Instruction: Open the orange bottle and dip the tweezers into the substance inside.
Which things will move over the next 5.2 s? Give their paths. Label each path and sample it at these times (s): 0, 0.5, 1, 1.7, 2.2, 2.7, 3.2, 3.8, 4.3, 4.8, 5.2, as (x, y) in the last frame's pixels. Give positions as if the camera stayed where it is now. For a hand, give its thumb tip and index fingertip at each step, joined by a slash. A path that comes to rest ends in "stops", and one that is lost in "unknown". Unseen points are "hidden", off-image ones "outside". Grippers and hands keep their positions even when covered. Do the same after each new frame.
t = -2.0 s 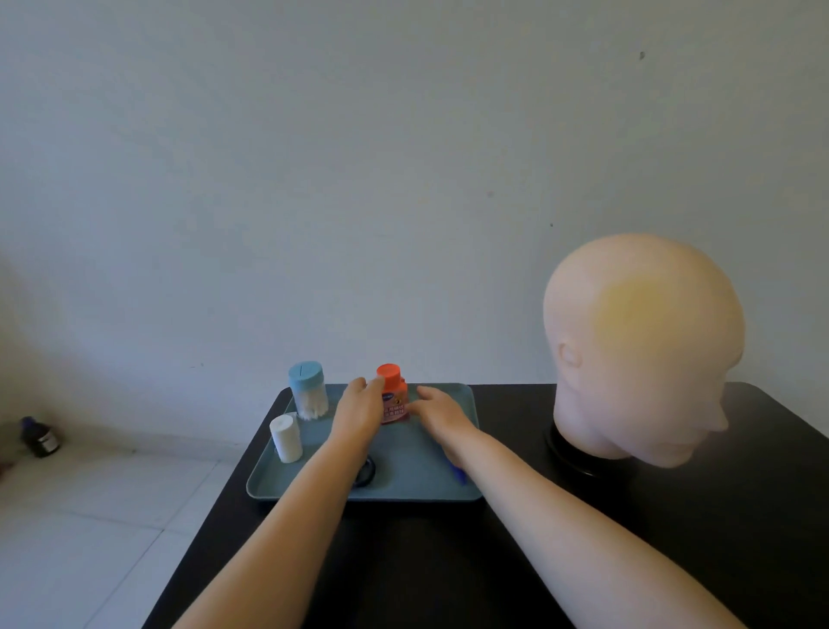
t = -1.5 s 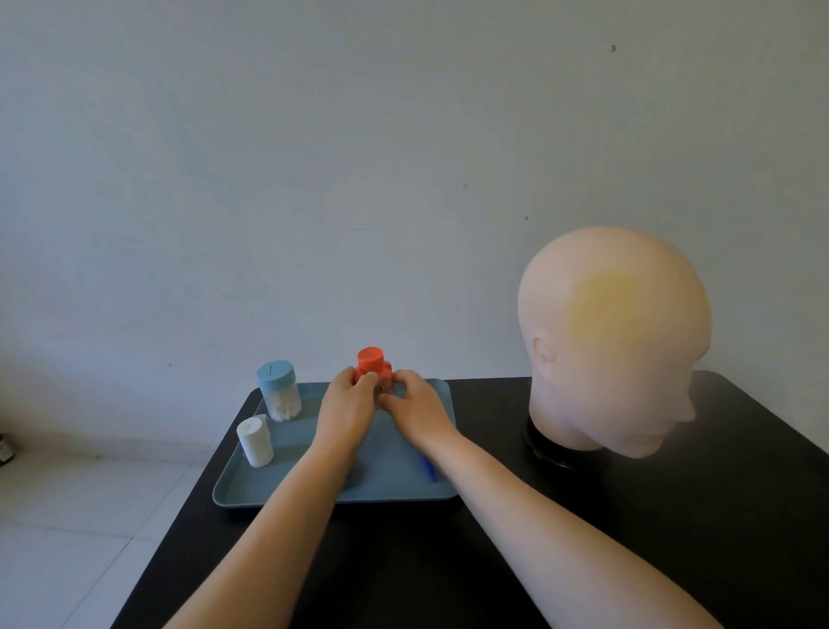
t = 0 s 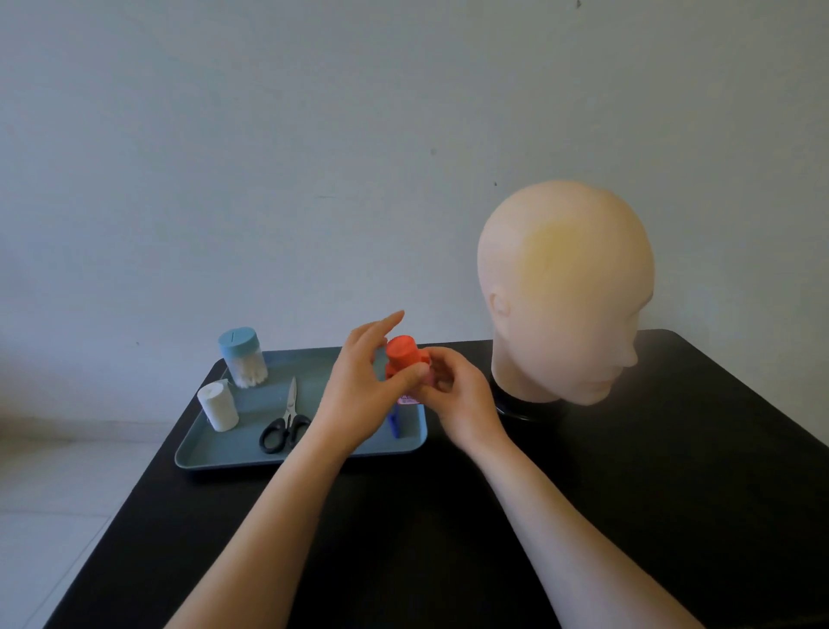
orange bottle: (411, 374) (425, 379) (429, 380) (432, 385) (433, 385) (433, 386) (434, 379) (433, 377) (430, 380) (425, 377) (390, 368)
orange bottle cap: (402, 348) (404, 358) (400, 369) (398, 380) (395, 382) (394, 383) (363, 358) (323, 379) (323, 390) hidden hidden
left hand: (422, 365)/(405, 312) (418, 373)/(410, 325) (415, 389)/(414, 337) (411, 389)/(413, 361) (410, 393)/(414, 363) (404, 398)/(411, 368) (377, 364)/(361, 349) (330, 388)/(324, 366) (323, 387)/(311, 363) (384, 390)/(377, 341) (397, 389)/(386, 353)
right hand: (401, 383)/(412, 359) (410, 394)/(419, 365) (410, 394)/(417, 369) (417, 400)/(422, 369) (417, 400)/(422, 368) (418, 400)/(422, 371) (415, 397)/(426, 365) (416, 394)/(429, 365) (417, 394)/(431, 365) (415, 393)/(431, 361) (400, 390)/(410, 352)

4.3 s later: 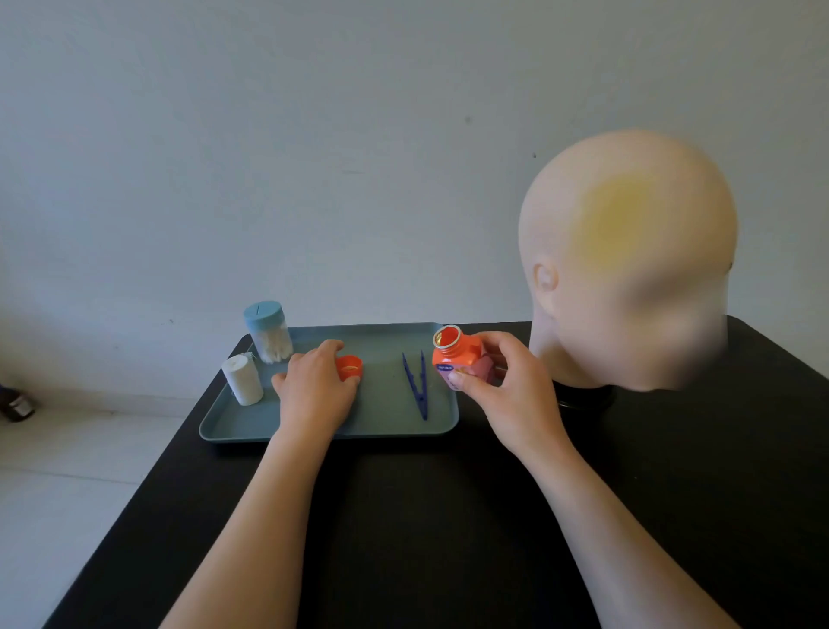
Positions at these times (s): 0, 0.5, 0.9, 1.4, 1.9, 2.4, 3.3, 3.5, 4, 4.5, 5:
orange bottle: (464, 359) (457, 356) (419, 345) (361, 326) (358, 327) (355, 330) (377, 336) (369, 336) (378, 339) (372, 337) (368, 336)
blue plastic tweezers: (418, 388) (418, 388) (418, 388) (418, 388) (416, 304) (421, 325) (418, 339) (427, 334) (418, 341) (423, 333) (435, 327)
left hand: (349, 365)/(337, 340) (413, 369)/(406, 317) (427, 368)/(415, 329) (378, 342)/(354, 315) (375, 347)/(355, 316) (364, 346)/(353, 312) (352, 354)/(371, 322) (349, 356)/(362, 319) (352, 351)/(372, 323) (364, 351)/(367, 318) (381, 344)/(370, 324)
right hand: (449, 374)/(465, 344) (446, 372)/(465, 339) (430, 370)/(441, 329) (399, 379)/(439, 374) (435, 321)/(444, 329) (432, 333)/(437, 327) (431, 337)/(434, 338) (440, 335)/(443, 334) (422, 342)/(427, 341) (438, 334)/(441, 334) (447, 330)/(445, 326)

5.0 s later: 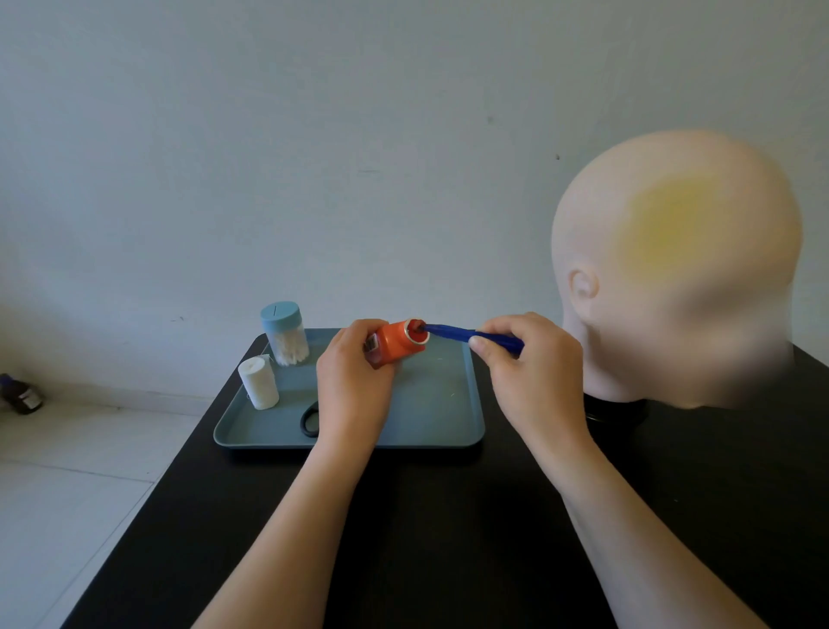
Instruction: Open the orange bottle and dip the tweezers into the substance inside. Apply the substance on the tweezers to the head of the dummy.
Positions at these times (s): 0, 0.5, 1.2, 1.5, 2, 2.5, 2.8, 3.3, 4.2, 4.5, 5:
orange bottle: (394, 342) (410, 342) (422, 375) (422, 381) (434, 377) stops
blue plastic tweezers: (469, 336) (468, 321) (473, 326) (474, 325) (477, 314) (601, 273) (752, 231) (818, 185) outside (805, 272) (808, 268)
brown soaked cotton ball: (417, 327) (435, 302) (443, 303) (446, 300) (448, 287) (555, 236) (699, 185) (779, 135) (737, 217) (715, 255) (716, 251)
left hand: (405, 351)/(395, 329) (424, 360)/(400, 330) (431, 393)/(406, 367) (425, 393)/(401, 371) (426, 345)/(401, 316) (490, 336)/(483, 300) (608, 312)/(567, 244) (698, 307)/(649, 148) (712, 320)/(687, 151) (705, 320)/(683, 152) (703, 321)/(684, 153)
right hand: (478, 338)/(476, 334) (485, 336)/(483, 333) (485, 340)/(485, 339) (487, 342)/(485, 342) (492, 334)/(489, 334) (627, 285)/(641, 319) (764, 257)/(786, 256) (824, 221)/outside outside outside outside

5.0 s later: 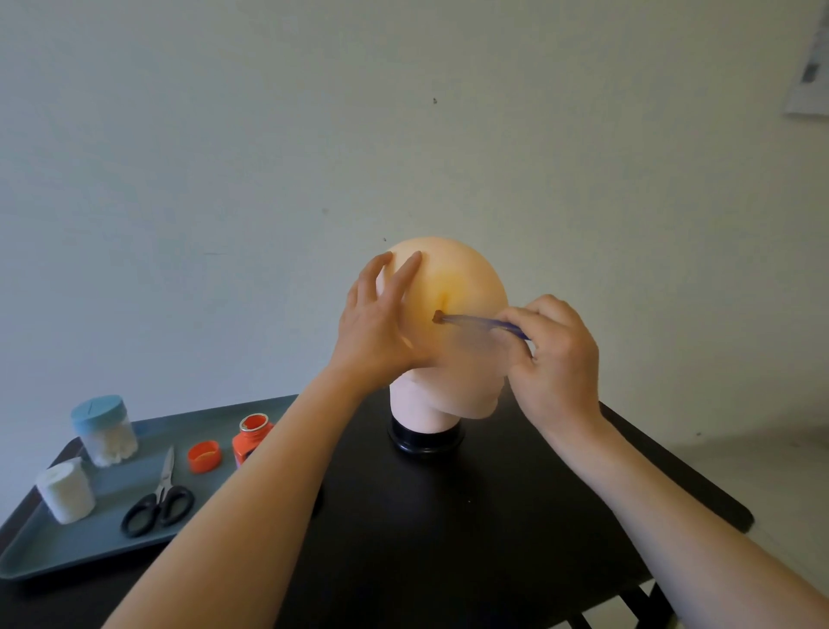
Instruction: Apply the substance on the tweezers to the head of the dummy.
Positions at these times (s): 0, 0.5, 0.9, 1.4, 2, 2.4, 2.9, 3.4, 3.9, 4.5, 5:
blue plastic tweezers: (484, 323) (478, 316) (473, 317) (468, 321) (483, 295) (478, 299) (476, 288) (466, 295) (485, 293) (489, 408) (479, 520)
brown soaked cotton ball: (439, 316) (437, 313) (434, 313) (431, 315) (443, 288) (438, 294) (437, 285) (427, 291) (434, 402) (443, 544) (443, 544)
left hand: (448, 363)/(416, 254) (448, 363)/(416, 254) (447, 363)/(415, 254) (447, 363)/(416, 252) (455, 363)/(417, 251) (454, 364)/(415, 250) (454, 362)/(415, 250) (452, 363)/(414, 252) (451, 364)/(414, 253) (451, 363)/(412, 256) (448, 317)/(414, 254)
right hand: (506, 327)/(501, 322) (504, 321)/(502, 314) (498, 320)/(498, 316) (495, 327)/(492, 332) (511, 302)/(501, 297) (506, 306)/(496, 302) (507, 295)/(497, 288) (492, 303)/(485, 298) (510, 302)/(503, 294) (493, 412)/(494, 403) (472, 524)/(475, 508)

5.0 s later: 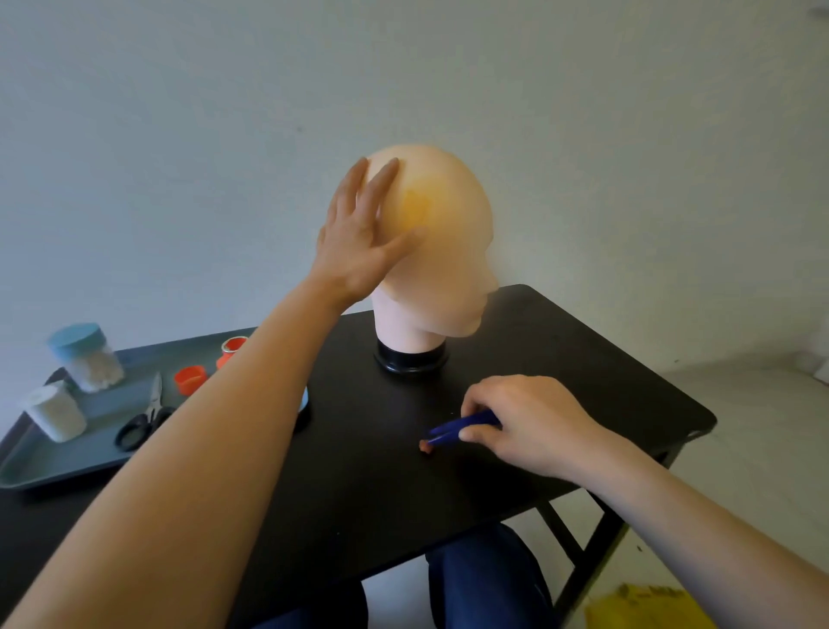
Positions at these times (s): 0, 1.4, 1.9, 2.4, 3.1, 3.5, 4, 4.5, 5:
blue plastic tweezers: (460, 425) (454, 403) (472, 203) (465, 218) (441, 235) (432, 226) (445, 226) (469, 185) (469, 208)
brown soaked cotton ball: (425, 447) (418, 409) (432, 191) (423, 211) (407, 232) (398, 225) (412, 223) (431, 177) (433, 199)
left hand: (428, 228)/(393, 161) (398, 216)/(392, 159) (439, 245)/(396, 158) (438, 274)/(396, 157) stops
right hand: (453, 428)/(457, 415) (448, 407)/(449, 397) (475, 206)/(476, 203) (472, 221)/(469, 218) (463, 234)/(459, 235) (450, 223)/(450, 227) (469, 227)/(463, 225) (482, 190)/(479, 187) (483, 210)/(482, 209)

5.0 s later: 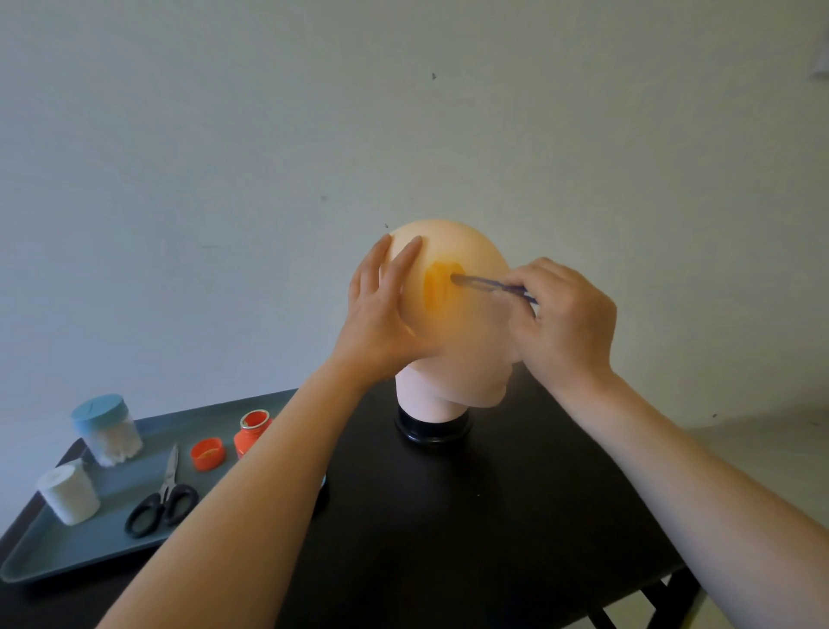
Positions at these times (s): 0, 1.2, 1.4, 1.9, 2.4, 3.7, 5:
blue plastic tweezers: (492, 285) (465, 265) (470, 264) (495, 270) (488, 320) (486, 318) (324, 428)
brown soaked cotton ball: (456, 279) (431, 261) (436, 258) (459, 263) (453, 313) (451, 312) (294, 425)
left hand: (463, 348)/(419, 236) (463, 350)/(419, 235) (464, 351)/(419, 237) (463, 350)/(419, 235) (463, 351)/(419, 236) (464, 351)/(418, 236) (270, 449)/(228, 388)
right hand: (507, 287)/(505, 286) (479, 269)/(480, 268) (485, 268)/(484, 268) (509, 273)/(507, 273) (503, 320)/(503, 322) (500, 320)/(499, 321) (327, 426)/(328, 431)

